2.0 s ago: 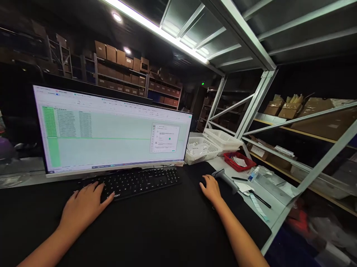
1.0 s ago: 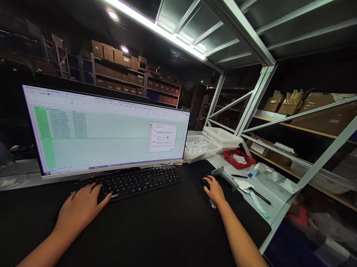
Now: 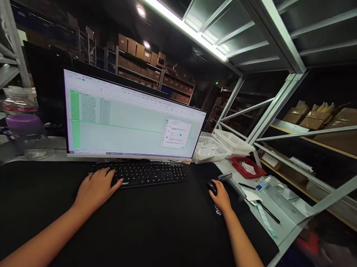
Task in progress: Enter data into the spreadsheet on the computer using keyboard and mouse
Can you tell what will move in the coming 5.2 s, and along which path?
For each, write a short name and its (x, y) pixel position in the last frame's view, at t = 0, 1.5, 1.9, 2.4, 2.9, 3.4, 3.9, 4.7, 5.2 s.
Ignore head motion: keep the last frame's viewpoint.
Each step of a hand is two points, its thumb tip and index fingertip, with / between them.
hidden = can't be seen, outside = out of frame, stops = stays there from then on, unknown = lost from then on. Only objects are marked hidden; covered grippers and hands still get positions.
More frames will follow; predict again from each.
left hand: (120, 178)/(113, 171) (121, 181)/(108, 170) (121, 172)/(101, 169) (121, 174)/(102, 171) stops

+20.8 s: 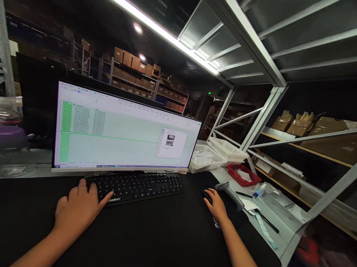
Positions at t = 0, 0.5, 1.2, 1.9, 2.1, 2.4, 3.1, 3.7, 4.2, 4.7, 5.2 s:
left hand: (110, 190)/(92, 188) (109, 191)/(92, 188) (110, 191)/(92, 187) (109, 191)/(92, 188) (109, 191)/(92, 187) (110, 191)/(92, 187) (109, 190)/(92, 187) (80, 195)/(89, 188) (76, 197)/(87, 192) (124, 200)/(124, 190) (120, 199)/(121, 191)

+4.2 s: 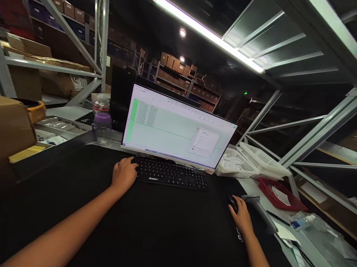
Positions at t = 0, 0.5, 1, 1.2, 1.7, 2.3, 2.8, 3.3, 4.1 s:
left hand: (133, 168)/(138, 166) (160, 180)/(161, 173) (158, 178)/(158, 173) (157, 178)/(159, 173) (153, 173)/(151, 167) stops

